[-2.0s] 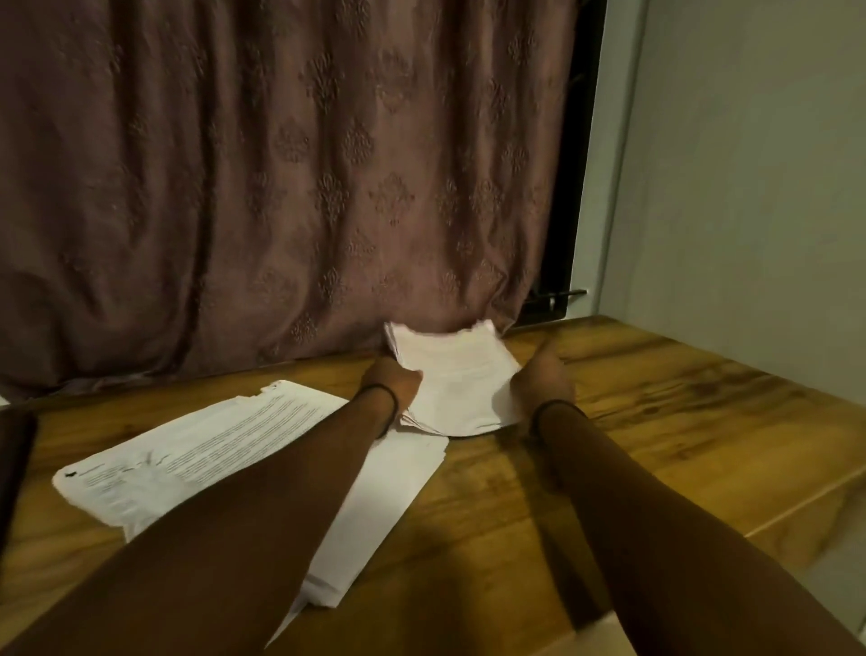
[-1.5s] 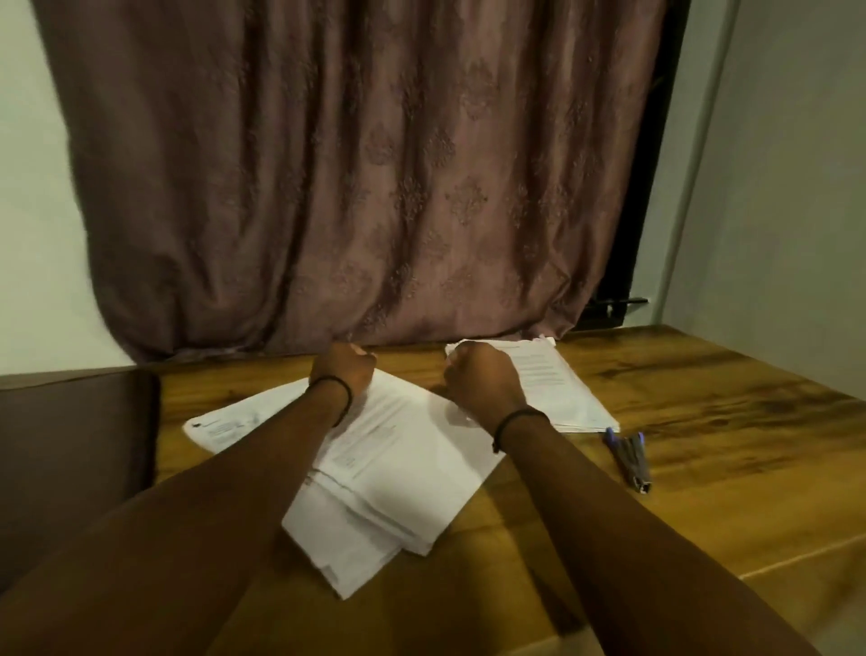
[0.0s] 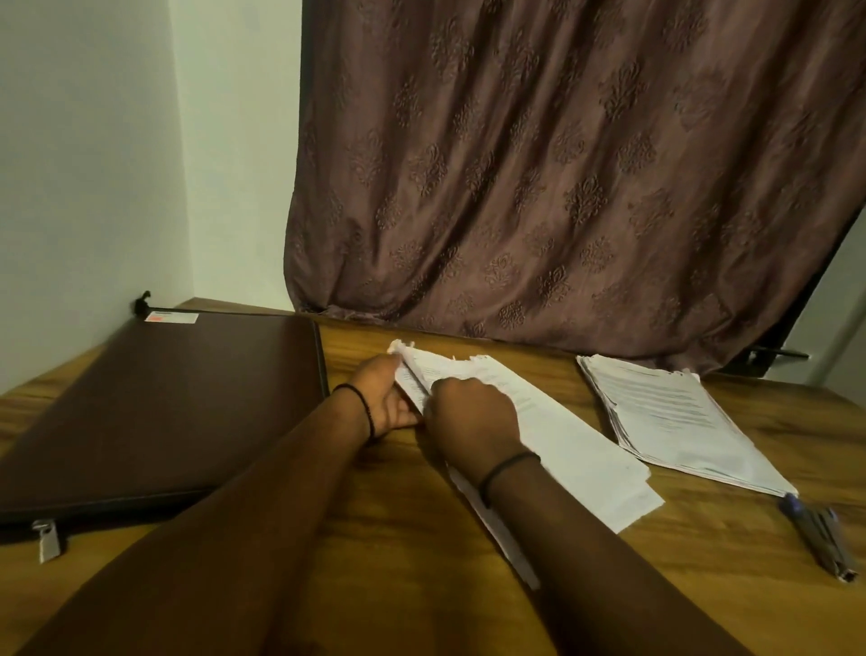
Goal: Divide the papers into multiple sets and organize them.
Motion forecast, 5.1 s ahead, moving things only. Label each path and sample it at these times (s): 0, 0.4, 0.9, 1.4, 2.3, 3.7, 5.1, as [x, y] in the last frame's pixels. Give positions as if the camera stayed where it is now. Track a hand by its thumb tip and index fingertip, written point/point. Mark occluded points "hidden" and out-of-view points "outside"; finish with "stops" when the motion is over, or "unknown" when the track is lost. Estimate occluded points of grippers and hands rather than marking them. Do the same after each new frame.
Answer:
left hand: [402, 356]/[429, 369] [402, 363]/[419, 362] [399, 357]/[424, 361] [399, 354]/[425, 359] [410, 360]/[430, 360] [403, 357]/[421, 360] [394, 197]/[386, 220]
right hand: [429, 393]/[433, 395] [410, 362]/[427, 371] [463, 359]/[475, 340] [439, 364]/[447, 362] [432, 365]/[435, 360] [475, 356]/[476, 347] [435, 369]/[432, 371]

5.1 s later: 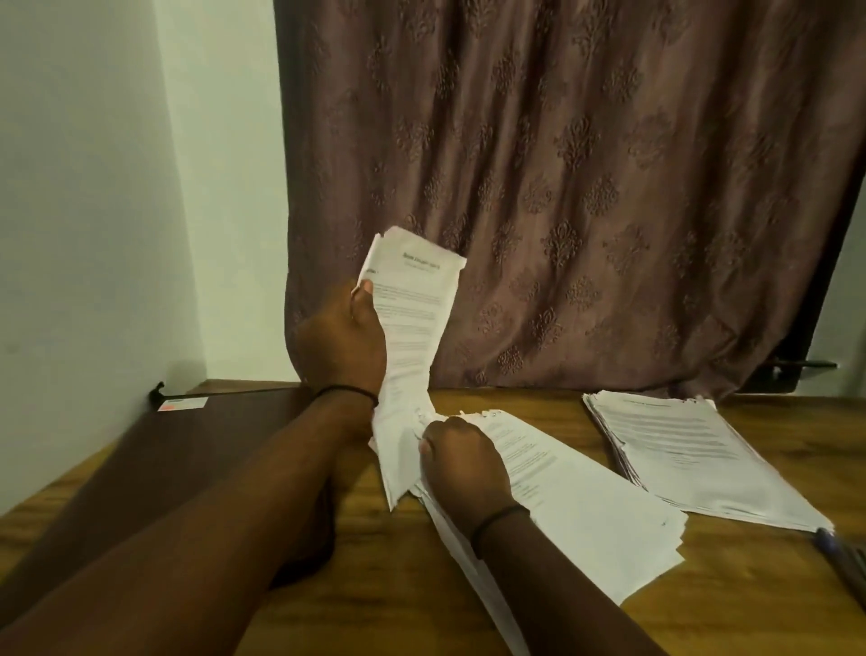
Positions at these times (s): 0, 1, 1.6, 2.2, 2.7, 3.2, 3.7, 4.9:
loose pile of printed papers: [552, 514] [534, 578] [553, 518] [540, 512] [552, 512] [571, 499] [458, 516] [458, 516]
printed paper sheet: [410, 345] [513, 423] [551, 482] [556, 477] [573, 487] [570, 486] [607, 512] [585, 500]
printed paper sheet: hidden hidden hidden hidden hidden hidden [450, 421] [358, 276]
left hand: [360, 279]/[359, 298] [377, 359]/[400, 386] [383, 446]/[383, 471] [397, 443]/[395, 462] [420, 448]/[409, 451] [430, 387]/[427, 408] [419, 294]/[415, 307] [282, 186]/[269, 198]
right hand: [426, 430]/[426, 432] [568, 407]/[587, 395] [411, 464]/[441, 469] [462, 434]/[462, 455] [454, 432]/[458, 450] [450, 435]/[466, 445] [466, 466]/[470, 465] [488, 408]/[497, 401]

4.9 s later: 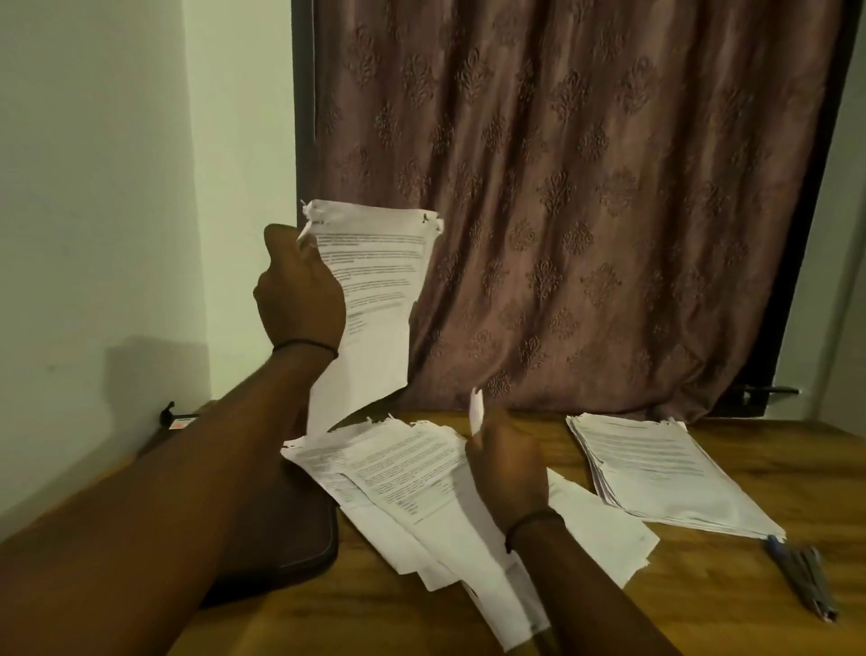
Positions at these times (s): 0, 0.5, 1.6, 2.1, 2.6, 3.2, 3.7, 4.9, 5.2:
loose pile of printed papers: [447, 503] [447, 503] [447, 503] [447, 503] [447, 503] [469, 504] [452, 498] [474, 493] [472, 491]
printed paper sheet: [562, 507] [551, 405] [505, 489] [501, 491] [502, 497] hidden hidden hidden hidden
printed paper sheet: [365, 308] [471, 412] [403, 446] [395, 446] hidden hidden hidden hidden hidden
left hand: [306, 235]/[293, 244] [388, 333]/[374, 333] [388, 424]/[406, 410] [376, 410]/[405, 411] [334, 398]/[351, 422] [355, 458]/[339, 455] [311, 420]/[289, 429] [378, 434]/[369, 439] [379, 422]/[380, 435]
right hand: [476, 425]/[485, 419] [551, 343]/[551, 352] [412, 450]/[402, 434] [390, 456]/[403, 438] [418, 446]/[419, 424] [397, 464]/[380, 448] [375, 465]/[378, 466] [406, 439]/[396, 431] [381, 448]/[390, 444]

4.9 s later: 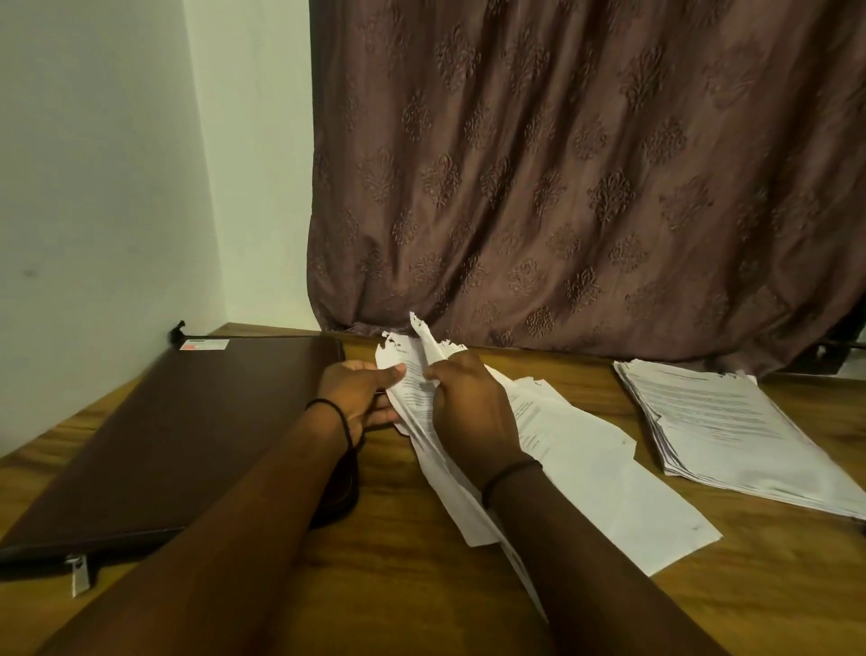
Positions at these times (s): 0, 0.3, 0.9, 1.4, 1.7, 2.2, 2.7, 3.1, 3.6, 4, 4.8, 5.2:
loose pile of printed papers: [555, 467] [552, 464] [572, 467] [582, 468] [579, 465] [581, 468] [573, 465] [578, 463] [526, 492] [503, 476] [484, 468] [506, 474]
left hand: [406, 370]/[395, 374] [408, 356]/[408, 371] [408, 384]/[412, 377] [432, 384]/[433, 385] [375, 383]/[378, 387] [360, 379]/[373, 406] [413, 394]/[421, 396] [418, 348]/[456, 373] [435, 397]/[437, 415] [440, 392]/[432, 389] [410, 356]/[426, 359] [424, 363]/[439, 365]
right hand: [439, 377]/[427, 367] [410, 386]/[419, 381] [487, 361]/[482, 338] [476, 395]/[472, 379] [479, 406]/[464, 383] [469, 392]/[464, 380] [472, 383]/[461, 369] [453, 399]/[472, 410] [507, 387]/[502, 373] [506, 376]/[501, 365] [452, 367]/[452, 363] [445, 370]/[449, 375]

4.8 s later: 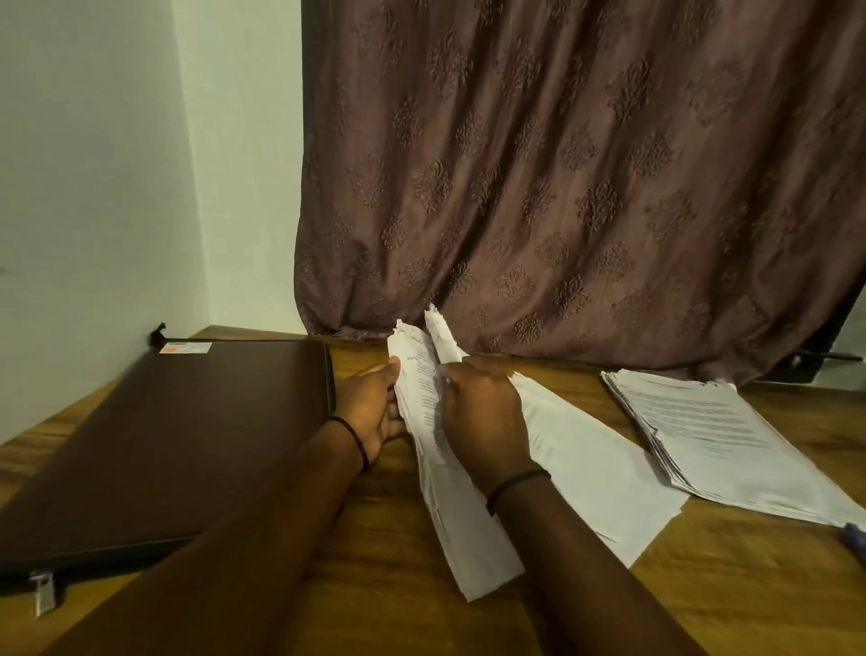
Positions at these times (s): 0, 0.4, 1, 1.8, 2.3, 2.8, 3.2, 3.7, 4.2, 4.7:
loose pile of printed papers: [474, 480] [497, 487] [475, 492] [492, 504] stops
printed paper sheet: hidden hidden hidden [436, 439] [403, 356] [451, 214] [526, 194] [644, 444] hidden hidden
left hand: [398, 362]/[415, 365] [412, 369]/[428, 372] [408, 390]/[392, 383] [405, 369]/[417, 387] [348, 278]/[357, 297] [382, 146]/[396, 172] [459, 141]/[498, 137] [477, 342]/[536, 339] [456, 421]/[469, 407] [462, 423]/[478, 409]
right hand: [440, 374]/[441, 370] [433, 377]/[437, 381] [467, 361]/[460, 389] [448, 413]/[445, 389] [501, 368]/[500, 353] [596, 194]/[595, 154] [549, 145]/[552, 104] [526, 367]/[526, 325] [508, 409]/[486, 399] [501, 408]/[507, 370]

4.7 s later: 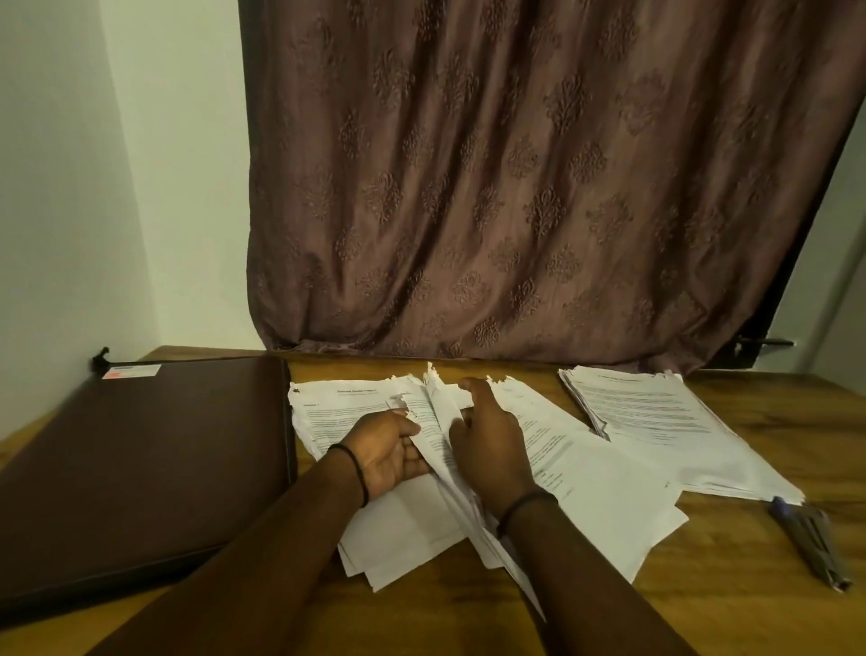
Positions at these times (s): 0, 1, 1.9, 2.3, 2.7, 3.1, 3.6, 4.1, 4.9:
loose pile of printed papers: [419, 500] [419, 500] [391, 478] [401, 488] [381, 496] [381, 496] [381, 496] [381, 481] [381, 469]
left hand: [419, 430]/[435, 415] [295, 389]/[295, 394] [318, 390]/[307, 399] [375, 392]/[365, 397] [381, 376]/[393, 385] [379, 386]/[382, 388] [320, 370]/[334, 392] [348, 416]/[323, 422] [346, 373]/[320, 367]
right hand: [456, 412]/[461, 374] [429, 407]/[416, 357] [440, 419]/[420, 416] [435, 399]/[425, 385] [387, 403]/[408, 392] [425, 388]/[426, 402] [418, 400]/[418, 406] [421, 399]/[420, 405] [407, 412]/[409, 408]

